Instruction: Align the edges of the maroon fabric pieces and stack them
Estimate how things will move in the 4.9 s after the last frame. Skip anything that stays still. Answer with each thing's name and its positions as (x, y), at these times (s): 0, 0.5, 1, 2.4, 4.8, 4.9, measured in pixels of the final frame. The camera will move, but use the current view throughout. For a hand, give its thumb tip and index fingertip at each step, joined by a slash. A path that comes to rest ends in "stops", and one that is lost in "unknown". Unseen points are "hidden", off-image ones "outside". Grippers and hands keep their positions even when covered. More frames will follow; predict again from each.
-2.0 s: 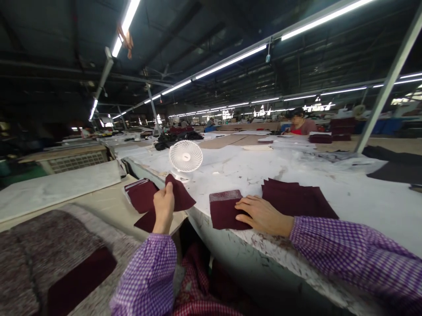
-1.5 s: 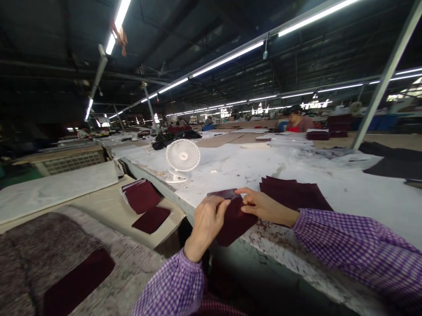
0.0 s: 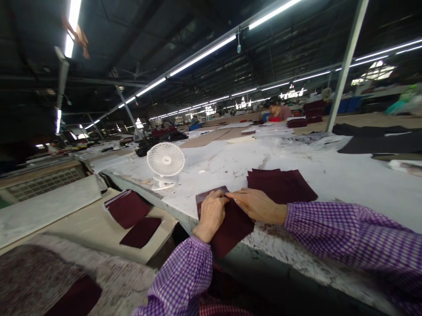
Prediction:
maroon fabric piece: (232, 227) (228, 226) (227, 227) (226, 224) (218, 213) (218, 213)
maroon fabric piece: hidden hidden hidden hidden (162, 200) (183, 205)
left hand: (224, 201)/(230, 202) (211, 207)/(216, 209) (210, 208)/(215, 210) (202, 218)/(204, 213) (155, 192)/(159, 195) (170, 190)/(171, 193)
right hand: (237, 200)/(227, 198) (235, 201)/(227, 205) (233, 201)/(218, 207) (223, 212)/(223, 203) (229, 216)/(227, 208) (229, 215)/(226, 208)

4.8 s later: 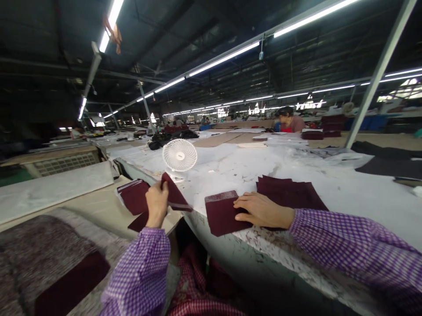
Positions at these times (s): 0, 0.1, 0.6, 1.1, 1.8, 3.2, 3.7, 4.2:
maroon fabric piece: (174, 193) (192, 200) (226, 208) (234, 225) (238, 232) stops
left hand: (168, 184)/(171, 188) (182, 185)/(183, 188) (234, 214)/(232, 218) (228, 200)/(226, 195) (231, 204)/(233, 200) (232, 205)/(236, 206) (223, 211)/(226, 213) (214, 215)/(218, 217)
right hand: (237, 218)/(234, 210) (237, 217)/(234, 210) (233, 198)/(229, 194) (244, 210)/(238, 196) (248, 210)/(241, 206) (250, 207)/(238, 199) (249, 206)/(235, 207) (243, 209)/(223, 212)

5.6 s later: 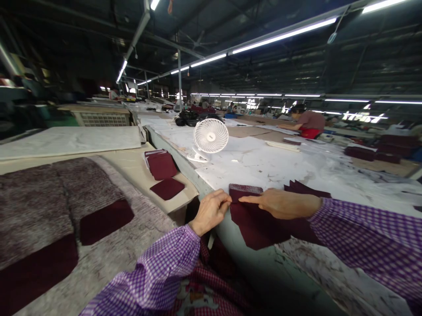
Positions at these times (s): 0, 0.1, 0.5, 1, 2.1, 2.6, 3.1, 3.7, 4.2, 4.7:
maroon fabric piece: (258, 225) (258, 225) (260, 225) (258, 221) (262, 226) (267, 235) (276, 236) (271, 237) (275, 233) (277, 241)
left hand: (227, 203)/(232, 204) (226, 202)/(231, 204) (224, 200)/(229, 202) (236, 210)/(230, 205) (259, 194)/(257, 201) (254, 200)/(261, 205) (263, 194)/(264, 208) (262, 201)/(265, 209) (257, 202)/(267, 202) (259, 198)/(260, 210)
right hand: (263, 204)/(240, 198) (265, 204)/(239, 199) (261, 201)/(232, 200) (255, 205)/(247, 197) (266, 193)/(260, 194) (274, 200)/(266, 203) (280, 196)/(272, 203) (282, 203)/(272, 206) (283, 204)/(274, 206) (286, 203)/(273, 206)

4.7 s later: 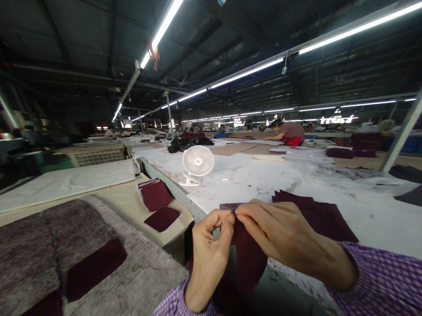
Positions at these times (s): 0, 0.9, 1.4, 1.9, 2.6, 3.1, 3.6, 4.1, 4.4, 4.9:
maroon fabric piece: (248, 254) (251, 266) (253, 263) (249, 263) (248, 268) (247, 267) (254, 268) (249, 266) (245, 261) (246, 264)
left hand: (231, 215)/(236, 226) (235, 231)/(238, 245) (231, 225)/(236, 236) (232, 229)/(239, 239) (232, 228)/(238, 238) (234, 227)/(239, 238) (228, 222)/(233, 235) (233, 229)/(238, 239) stops
right hand: (248, 216)/(242, 221) (254, 203)/(253, 213) (244, 218)/(241, 225) (248, 221)/(253, 232) (245, 222)/(248, 232) (251, 221)/(251, 232) (246, 219)/(243, 223) (245, 224)/(247, 232) (248, 223)/(250, 233) (247, 221)/(250, 231)

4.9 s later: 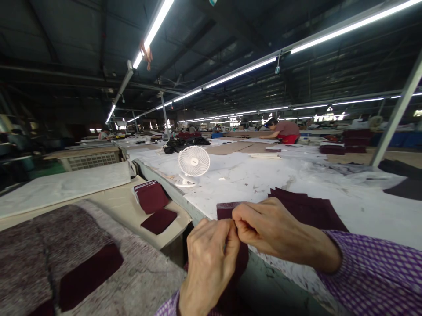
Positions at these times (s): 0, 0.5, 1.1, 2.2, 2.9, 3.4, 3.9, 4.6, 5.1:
maroon fabric piece: (241, 262) (241, 260) (239, 264) (239, 262) (240, 264) (238, 256) (237, 261) (233, 265) (239, 264)
left hand: (230, 228)/(235, 237) (221, 219)/(225, 232) (229, 226)/(236, 230) (223, 227)/(231, 227) (218, 220)/(230, 225) (230, 227)/(235, 236) (224, 219)/(225, 231) (227, 221)/(222, 237) (226, 222)/(232, 220)
right hand: (242, 219)/(245, 229) (242, 211)/(240, 215) (245, 216)/(244, 225) (234, 219)/(234, 224) (241, 212)/(243, 220) (239, 220)/(243, 230) (235, 219)/(233, 220) (231, 213)/(231, 218) (237, 215)/(235, 220)

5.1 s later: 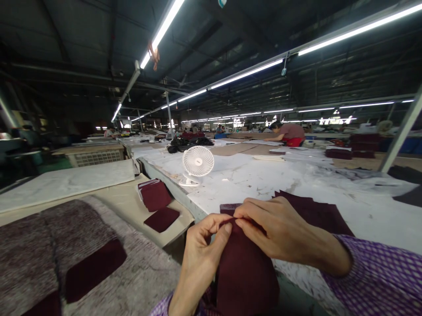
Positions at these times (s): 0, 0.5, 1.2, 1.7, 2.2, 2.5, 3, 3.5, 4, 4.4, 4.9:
maroon fabric piece: (245, 267) (242, 254) (245, 271) (247, 271) (243, 270) (240, 275) (255, 253) (260, 246) (257, 246) (255, 244) (250, 243)
left hand: (232, 224)/(237, 222) (231, 229)/(232, 240) (237, 232)/(238, 236) (228, 223)/(226, 241) (226, 231)/(226, 248) (229, 237)/(229, 254) (230, 221)/(231, 227) (232, 223)/(232, 222) (231, 222)/(234, 224) (230, 220)/(234, 222) (230, 219)/(232, 219)
right hand: (243, 217)/(241, 222) (245, 218)/(248, 226) (242, 218)/(241, 227) (234, 224)/(236, 232) (239, 224)/(236, 227) (237, 226)/(242, 235) (251, 223)/(241, 215) (252, 221)/(244, 220) (245, 222)/(240, 222) (246, 221)/(239, 221) (246, 221)/(233, 217)

